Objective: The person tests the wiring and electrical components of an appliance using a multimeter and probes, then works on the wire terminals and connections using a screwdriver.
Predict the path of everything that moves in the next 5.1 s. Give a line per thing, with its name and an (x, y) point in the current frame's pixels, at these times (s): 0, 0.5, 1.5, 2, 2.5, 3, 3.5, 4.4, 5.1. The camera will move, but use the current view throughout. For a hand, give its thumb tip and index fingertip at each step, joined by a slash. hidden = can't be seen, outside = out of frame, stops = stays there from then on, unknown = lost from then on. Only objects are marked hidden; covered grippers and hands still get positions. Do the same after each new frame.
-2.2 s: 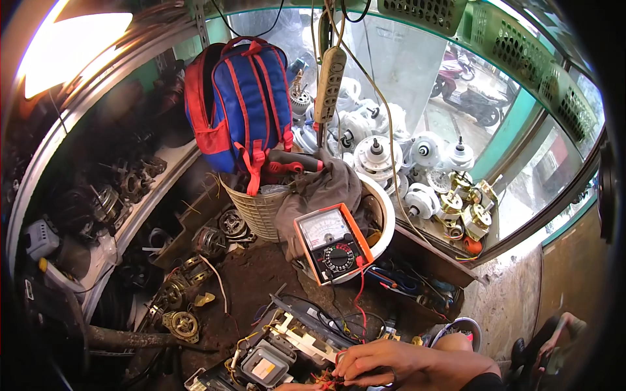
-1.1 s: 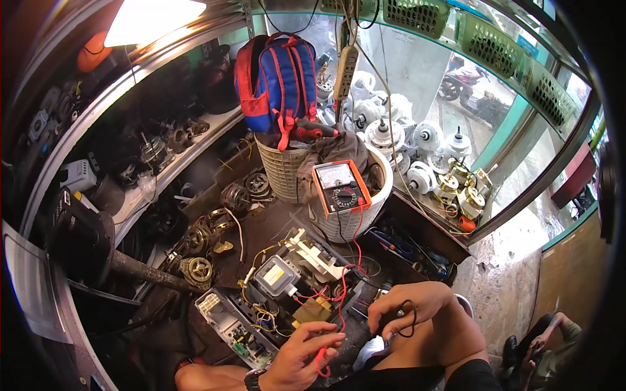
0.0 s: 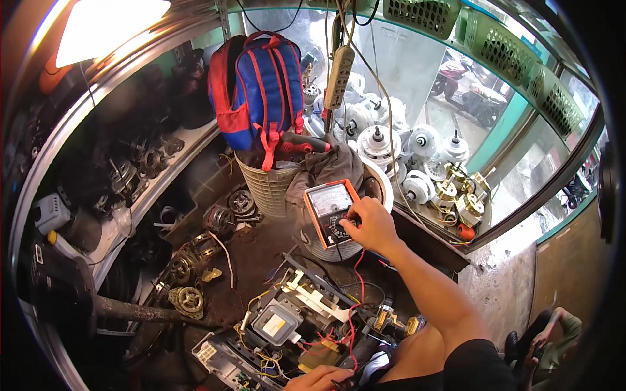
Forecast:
red test probe with lead: hidden hidden (311, 377) (302, 361) (306, 369) (312, 364) (313, 360) (191, 357) (214, 371)
black test probe with lead: (342, 384) (326, 375) (346, 361) (355, 354) (355, 353) (354, 349) (353, 344) (487, 245) (466, 352)
left hand: (342, 386)/(349, 372) (331, 377)/(341, 366) (324, 368)/(332, 352) (311, 359)/(320, 345) (317, 373)/(315, 355) (321, 374)/(321, 357) (321, 366)/(325, 351) (199, 353)/(202, 347) (183, 387)/(213, 367)
right hand: (344, 224)/(354, 218) (340, 227)/(353, 223) (335, 363)/(316, 352) (340, 359)/(339, 348) (344, 364)/(341, 357) (347, 361)/(338, 351) (342, 352)/(340, 346) (516, 268)/(480, 230) (512, 355)/(456, 383)

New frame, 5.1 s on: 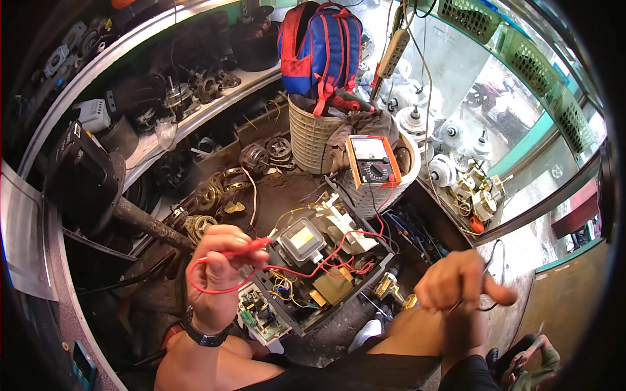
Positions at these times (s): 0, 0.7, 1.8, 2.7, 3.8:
red test probe with lead: (246, 248) (315, 312) (283, 301) (266, 306) hidden
black test probe with lead: (479, 277) (372, 264) (393, 255) hidden hidden
long screwdriver with black and blue handle: hidden hidden hidden (440, 256) (467, 197)
left hand: (206, 260)/(242, 249) (333, 301)/(326, 295) (303, 302)/(310, 284) (278, 323)/(287, 292) (342, 330)/(340, 313)
right hand: (520, 290)/(470, 308) (357, 264)/(353, 251) (407, 260)/(393, 247) (442, 263)/(442, 262) (443, 251)/(446, 243)

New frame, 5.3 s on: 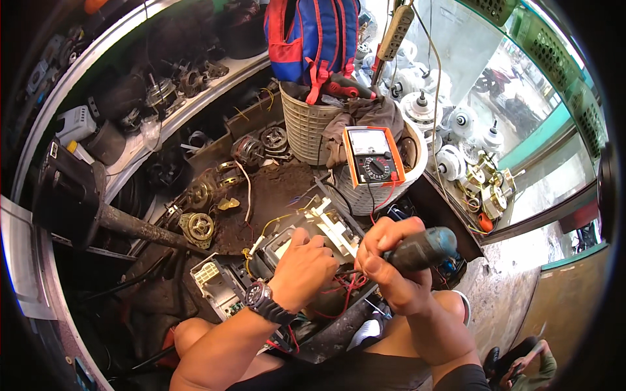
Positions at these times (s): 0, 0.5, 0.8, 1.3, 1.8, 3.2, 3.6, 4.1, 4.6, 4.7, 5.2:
long screwdriver with black and blue handle: (409, 252) (390, 302) (428, 301) (508, 271) (485, 237) (451, 251) (451, 251) (451, 251) (451, 251) (451, 251) (475, 261)
small black fuse holder: hidden hidden hidden hidden (316, 294) (314, 295) (313, 290) (304, 282) (317, 274) (316, 272) (322, 271)
left hand: (328, 271)/(324, 272) (327, 271)/(327, 273) (328, 276)/(332, 270) (325, 303)/(335, 290) (314, 303)/(317, 292) (309, 306)/(305, 285) (310, 300)/(306, 284) (296, 284)/(297, 271) (306, 270)/(308, 255) (309, 270)/(312, 256) (304, 270)/(306, 256)
right hand: (365, 265)/(384, 244) (353, 310)/(376, 295) (396, 319)/(423, 299) (525, 286)/(522, 265) (475, 242)/(481, 232) (461, 289)/(463, 281) (441, 286)/(442, 263) (467, 282)/(465, 286) (442, 277)/(438, 282) (445, 271)/(442, 277) (451, 254)/(452, 254)

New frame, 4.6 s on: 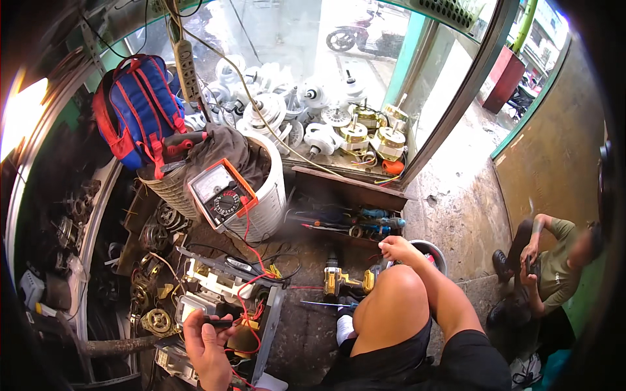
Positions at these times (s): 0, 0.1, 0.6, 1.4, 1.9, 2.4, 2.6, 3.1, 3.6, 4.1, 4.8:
long screwdriver with black and blue handle: (372, 213) (372, 213) (404, 207) (298, 304) (287, 341) (312, 360) (303, 324) (285, 329) (283, 328) (289, 323) (288, 315)
small black fuse holder: (220, 323) (218, 322) (229, 316) (232, 313) (231, 308) (233, 310) (232, 314) (231, 314) (230, 315) (231, 317) (229, 311)
left hand: (206, 325)/(205, 311) (208, 324)/(209, 311) (213, 323)/(211, 311) (223, 310)/(228, 293) (222, 306)/(227, 291) (220, 305)/(230, 291) (220, 306)/(234, 297) (219, 308)/(230, 300) (218, 307)/(231, 301) (220, 309)/(234, 304) (226, 309)/(230, 291)
right hand: (380, 242)/(381, 247) (380, 234)/(383, 240) (378, 215)/(380, 214) (309, 296)/(313, 278) (318, 347)/(297, 323) (347, 354)/(325, 343) (351, 325)/(326, 308) (330, 325)/(295, 309) (333, 323)/(292, 308) (332, 317)/(292, 304) (331, 309)/(290, 300)

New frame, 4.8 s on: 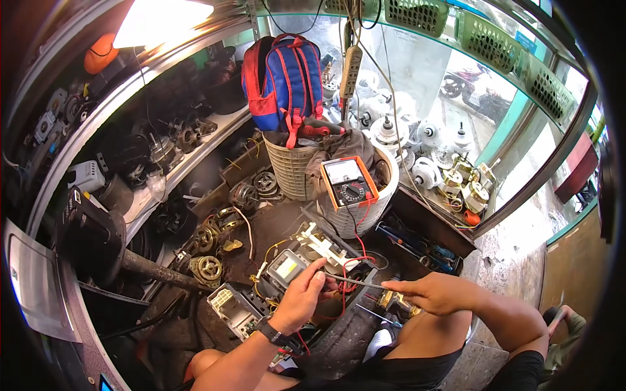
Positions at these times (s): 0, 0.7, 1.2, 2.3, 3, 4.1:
long screwdriver with black and blue handle: (391, 288) (389, 282) (394, 297) (351, 273) (356, 276) (386, 279)
small black fuse holder: (321, 279) (315, 281) (315, 278) (328, 285) (336, 285) (359, 292)
left hand: (322, 275)/(328, 262) (324, 278)/(316, 271) (317, 277)/(320, 263) (331, 292)/(330, 273) (333, 291)/(333, 278) (351, 303)/(349, 288)
right hand: (411, 301)/(384, 284) (412, 296)/(386, 278) (413, 311)/(391, 292) (334, 291)/(338, 277) (337, 285)/(340, 279) (368, 297)/(365, 286)

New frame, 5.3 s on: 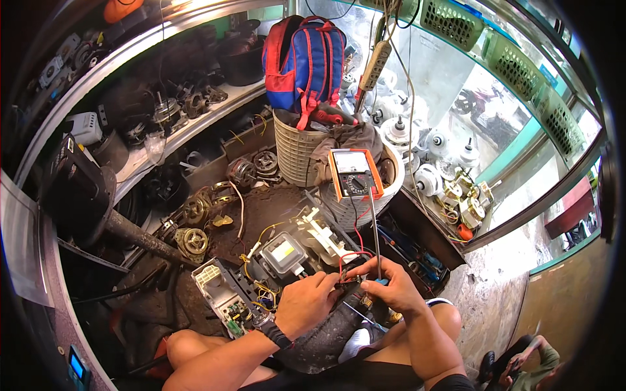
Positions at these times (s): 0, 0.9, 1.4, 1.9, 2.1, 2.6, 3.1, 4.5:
orange analog multimeter: (355, 174) (355, 174) (355, 174) (355, 174) (355, 174) (355, 174) (355, 174) (341, 182)
long screwdriver with black and blue handle: (380, 273) (447, 263) (428, 260) (420, 262) (419, 263) (420, 267) (423, 275) hidden
small black fuse holder: (347, 282) (286, 270) (289, 278) (310, 293) (309, 293) (316, 303) stops
left hand: (338, 294)/(339, 279) (288, 278)/(291, 255) (284, 283)/(288, 267) (311, 304)/(316, 298) (307, 300)/(308, 295) (267, 350)/(277, 332) (273, 338)/(282, 331) (278, 257)/(275, 245)
right hand: (363, 286)/(358, 274) (444, 274)/(443, 259) (427, 269)/(429, 258) (419, 270)/(423, 257) (415, 273)/(422, 257) (419, 264)/(424, 252) (382, 221)/(393, 200) (343, 207)/(369, 164)

